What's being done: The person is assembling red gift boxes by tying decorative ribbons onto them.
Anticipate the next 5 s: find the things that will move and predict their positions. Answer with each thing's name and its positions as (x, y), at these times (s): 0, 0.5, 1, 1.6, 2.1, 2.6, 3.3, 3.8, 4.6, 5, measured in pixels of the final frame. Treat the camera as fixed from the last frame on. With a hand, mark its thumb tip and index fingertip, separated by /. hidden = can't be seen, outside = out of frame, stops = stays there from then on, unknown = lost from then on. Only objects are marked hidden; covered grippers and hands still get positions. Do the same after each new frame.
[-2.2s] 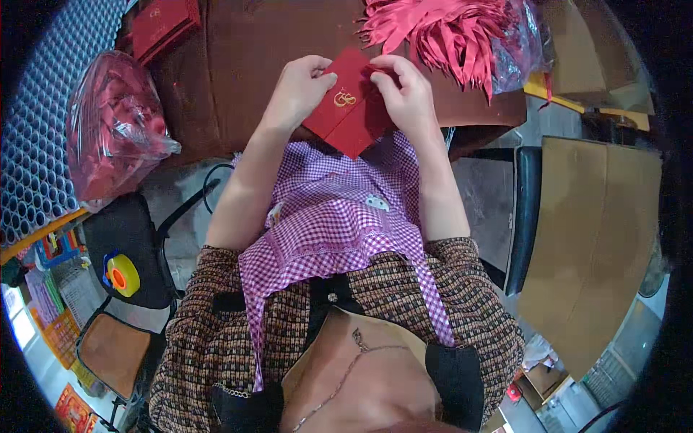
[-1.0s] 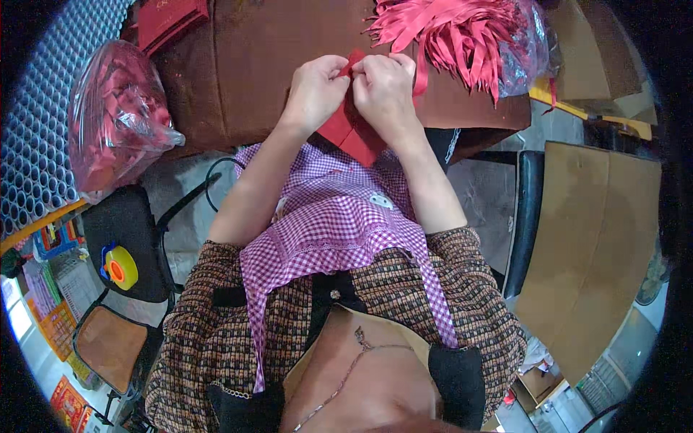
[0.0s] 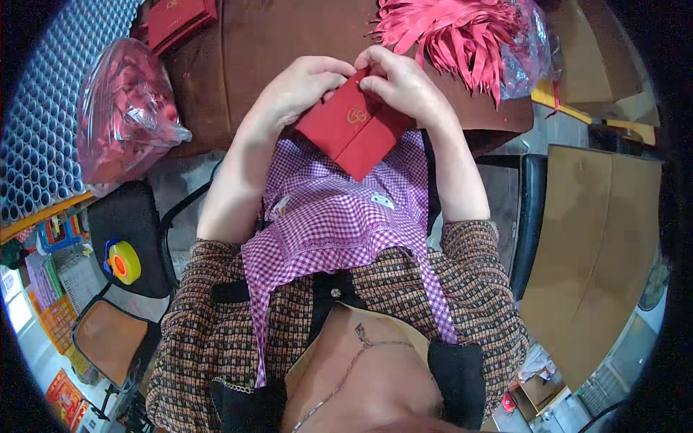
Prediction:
red paper gift bag with gold logo: (355, 123) (356, 126) (352, 123) (358, 120) (355, 120) (354, 124) (348, 109) (356, 105) (356, 119) (356, 123)
red satin ribbon: (370, 95) (369, 96) (319, 69) (363, 87) (342, 70) (329, 64) (348, 53) (350, 53) (356, 89) (356, 99)
left hand: (343, 81)/(354, 78) (344, 81)/(346, 77) (269, 56)/(270, 51) (324, 108)/(314, 99) (319, 90)/(316, 90) (319, 101)/(325, 90) (325, 91)/(326, 76) (327, 92)/(328, 78) (328, 92)/(336, 79) (332, 92)/(338, 86)
right hand: (364, 81)/(364, 64) (363, 80)/(364, 75) (363, 75)/(362, 69) (414, 60)/(428, 66) (364, 69)/(360, 63) (353, 76)/(354, 68) (350, 87)/(356, 84) (344, 95)/(350, 94) (360, 83)/(361, 76) (360, 91)/(360, 87)

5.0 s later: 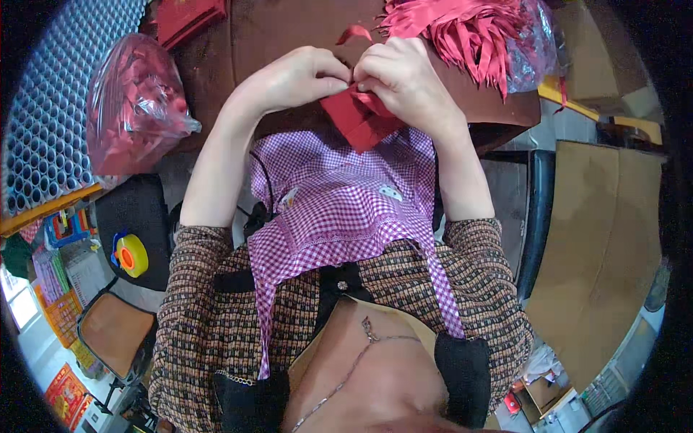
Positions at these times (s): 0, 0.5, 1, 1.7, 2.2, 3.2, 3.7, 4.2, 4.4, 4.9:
red paper gift bag with gold logo: (364, 115) (350, 140) (305, 122) (344, 78) (330, 113) (337, 85) (338, 88) (348, 106) (348, 108) (348, 114)
red satin ribbon: (364, 92) (327, 92) (321, 61) (305, 59) (334, 134) (345, 127) (352, 16) (341, 47) (342, 47) (347, 52)
red satin ribbon: hidden hidden hidden hidden (434, 36) (353, 57) (409, 55) (368, 53) (366, 51) (372, 52)
left hand: (340, 85)/(346, 79) (284, 55)/(291, 59) (308, 83)/(318, 73) (309, 93)/(303, 86) (320, 150)/(323, 141) (325, 106)/(327, 95) (310, 46)/(306, 33) (325, 79)/(332, 68) (330, 83)/(337, 68) (338, 87)/(344, 69)
right hand: (367, 84)/(367, 79) (361, 115)/(361, 115) (334, 87)/(332, 85) (403, 50)/(400, 41) (437, 36)/(434, 32) (364, 121)/(353, 113) (449, 34)/(440, 14) (381, 67)/(378, 55) (365, 74)/(365, 66) (356, 76)/(361, 72)

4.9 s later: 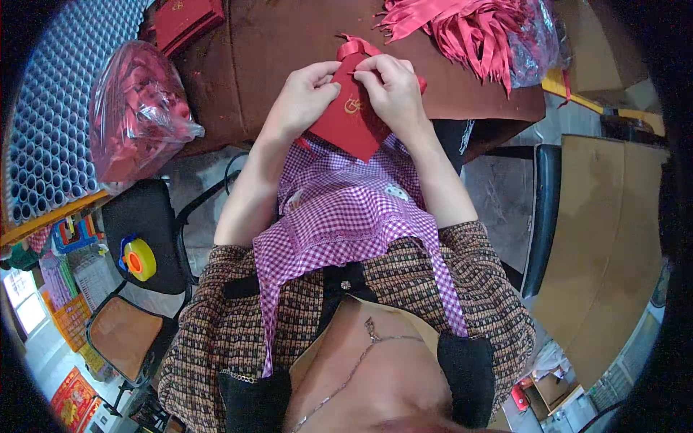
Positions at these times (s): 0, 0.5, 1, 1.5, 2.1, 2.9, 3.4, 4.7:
red paper gift bag with gold logo: (352, 113) (351, 117) (360, 133) (358, 126) (343, 116) (353, 116) (358, 114) (361, 109)
red satin ribbon: (349, 50) (347, 55) (349, 62) (327, 121) (285, 103) (368, 60) hidden (384, 45)
red satin ribbon: (374, 50) (368, 45) (375, 50) (393, 59) (327, 71) (368, 88) (339, 63) (360, 60)
left hand: (341, 86)/(346, 68) (336, 87)/(338, 68) (344, 96)/(343, 74) (340, 88)/(343, 83) (274, 58)/(279, 56) (322, 99)/(315, 89) (335, 90)/(329, 83) (331, 93)/(333, 82)
right hand: (359, 75)/(363, 70) (356, 80)/(358, 79) (358, 85)/(360, 78) (354, 89)/(351, 70) (367, 74)/(367, 68) (414, 60)/(431, 62) (359, 83)/(355, 76) (356, 96)/(364, 88)

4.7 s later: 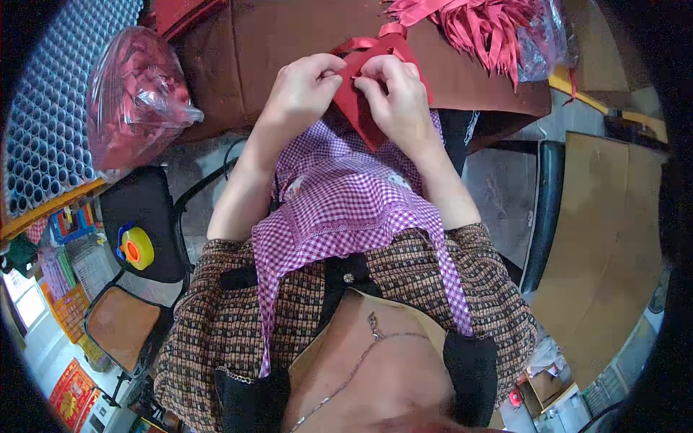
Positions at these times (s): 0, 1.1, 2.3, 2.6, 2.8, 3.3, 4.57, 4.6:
red paper gift bag with gold logo: (366, 95) (363, 97) (371, 111) (362, 106) (364, 108) (367, 120) (363, 109) (363, 108)
red satin ribbon: (392, 31) (397, 35) hidden hidden hidden hidden (330, 44) (328, 41)
red satin ribbon: (366, 45) (367, 48) (368, 67) (359, 87) (367, 100) (376, 110) (369, 73) (368, 71)
left hand: (336, 78)/(338, 67) (346, 83)/(351, 71) (358, 93)/(354, 80) (341, 84)/(346, 65) (346, 90)/(354, 82) (351, 104)/(353, 101) (324, 85)/(342, 80) (321, 84)/(340, 78)
right hand: (361, 82)/(370, 73) (361, 85)/(368, 74) (381, 78)/(379, 72) (386, 84)/(382, 79) (384, 88)/(381, 83) (381, 96)/(378, 91) (403, 57)/(382, 46) (403, 59)/(381, 46)

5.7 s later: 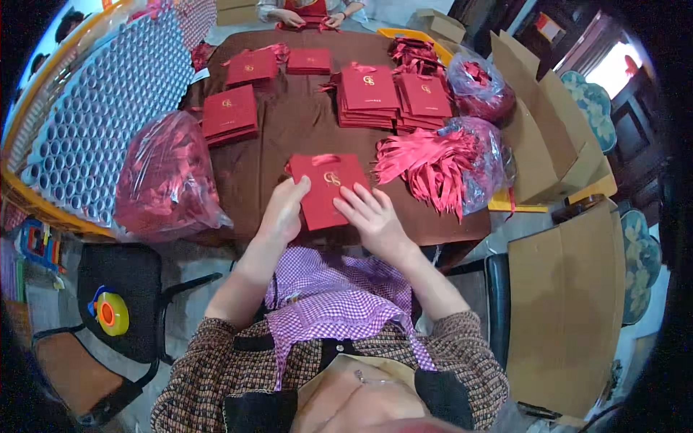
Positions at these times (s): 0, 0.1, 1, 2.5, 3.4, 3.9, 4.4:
red paper gift bag with gold logo: (330, 189) (337, 157) (363, 102) (370, 92) stops
red satin ribbon: (326, 159) (329, 133) hidden (372, 68) (372, 68) hidden hidden
left hand: (306, 178)/(316, 172) (311, 145)/(323, 140) (366, 105)/(365, 87) (320, 242)/(320, 210) (300, 242)/(306, 212) (256, 290)/(250, 287) (508, 141)/(480, 158)
right hand: (359, 222)/(341, 201) (376, 182)/(359, 165) (375, 124)/(368, 111) (400, 336)/(400, 330) (381, 382)/(376, 375) (375, 369)/(372, 360) (448, 396)/(434, 394)

